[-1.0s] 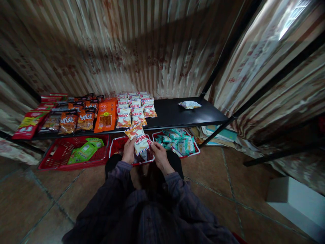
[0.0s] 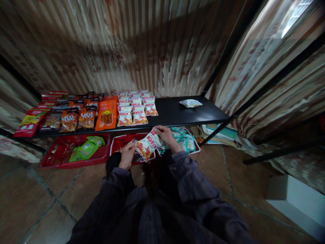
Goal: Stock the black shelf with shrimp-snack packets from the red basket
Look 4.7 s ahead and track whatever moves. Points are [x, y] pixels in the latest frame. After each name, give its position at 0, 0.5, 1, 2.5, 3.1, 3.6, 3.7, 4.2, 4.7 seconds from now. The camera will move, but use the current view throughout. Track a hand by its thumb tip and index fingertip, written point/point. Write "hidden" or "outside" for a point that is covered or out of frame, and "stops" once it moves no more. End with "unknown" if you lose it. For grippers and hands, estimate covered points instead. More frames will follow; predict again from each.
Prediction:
white and orange shrimp-snack packet: [149, 145] [149, 147] [144, 137] [146, 145] [146, 147] [152, 144] [153, 143] [156, 141] [160, 136]
left hand: [138, 144]/[138, 145] [142, 151]/[140, 155] [138, 146]/[137, 150] [139, 135]/[137, 135] [142, 133]/[138, 134] [150, 129]/[146, 130] [152, 128]/[148, 128] [157, 126]/[155, 126] [155, 126]/[155, 124]
right hand: [154, 131]/[153, 131] [148, 130]/[146, 130] [160, 136]/[157, 136] [156, 150]/[155, 150] [157, 151]/[157, 148] [164, 148]/[164, 150] [165, 148]/[164, 149] [166, 145]/[164, 143] [169, 141]/[168, 140]

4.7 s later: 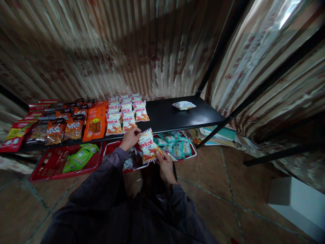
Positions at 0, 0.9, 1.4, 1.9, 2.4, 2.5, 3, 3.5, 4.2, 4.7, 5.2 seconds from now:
white and orange shrimp-snack packet: [148, 146] [143, 142] [139, 142] [140, 143] [138, 150] [138, 150] [138, 151] [138, 150] [140, 152] [143, 154] [144, 145]
left hand: [142, 135]/[142, 133] [132, 131]/[136, 135] [127, 131]/[129, 135] [128, 131]/[129, 133] [135, 135]/[134, 134] [135, 136]/[134, 135] [134, 135]/[132, 137] [136, 135]/[134, 138] [139, 136]/[136, 141] [141, 141]/[141, 141] [141, 132]/[140, 133]
right hand: [157, 152]/[157, 149] [147, 161]/[139, 153] [140, 157]/[140, 159] [139, 159]/[140, 165] [141, 163]/[139, 164] [147, 157]/[145, 156] [153, 155]/[150, 162] [151, 160]/[145, 149] [145, 162]/[147, 148] [148, 158]/[146, 154] [151, 149]/[150, 148]

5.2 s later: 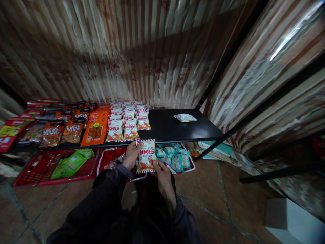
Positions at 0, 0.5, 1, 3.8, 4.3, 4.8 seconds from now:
white and orange shrimp-snack packet: [147, 156] [150, 134] [146, 122] [145, 128] stops
left hand: [145, 142]/[143, 143] [147, 135]/[145, 131] [147, 130]/[144, 121] unknown
right hand: [154, 161]/[152, 160] [155, 141]/[154, 140] [151, 127]/[150, 127] [139, 149]/[126, 142] [135, 155]/[135, 147] [155, 133]/[158, 129]

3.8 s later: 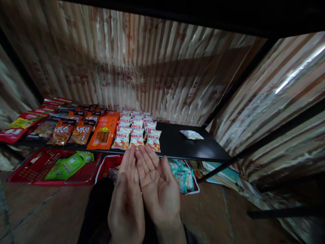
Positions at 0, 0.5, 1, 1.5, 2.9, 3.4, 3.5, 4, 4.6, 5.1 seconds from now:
right hand: [160, 162]/[146, 153] [144, 168]/[144, 159] [162, 147]/[165, 143] [158, 138]/[159, 135] [156, 138]/[162, 135] [155, 153]/[155, 147] [154, 158]/[153, 152] [140, 151]/[137, 145] [118, 122]/[115, 121] [115, 118]/[115, 116]

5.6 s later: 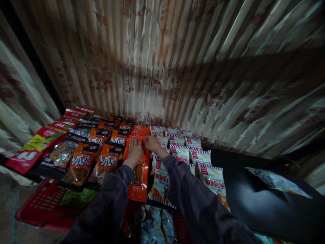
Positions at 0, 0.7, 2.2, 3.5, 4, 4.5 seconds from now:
right hand: [146, 141]/[145, 139] [143, 141]/[142, 135] [144, 133]/[142, 130] [137, 147]/[140, 143] [133, 147]/[136, 144] [136, 146]/[140, 146]

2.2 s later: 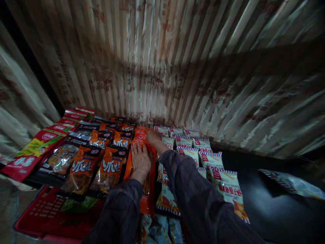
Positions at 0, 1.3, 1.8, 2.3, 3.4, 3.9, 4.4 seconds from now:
right hand: [148, 135]/[146, 131] [142, 150]/[145, 146] [137, 150]/[141, 147] [141, 150]/[144, 149] [146, 156]/[149, 155] [152, 158]/[150, 155] [152, 159]/[150, 155]

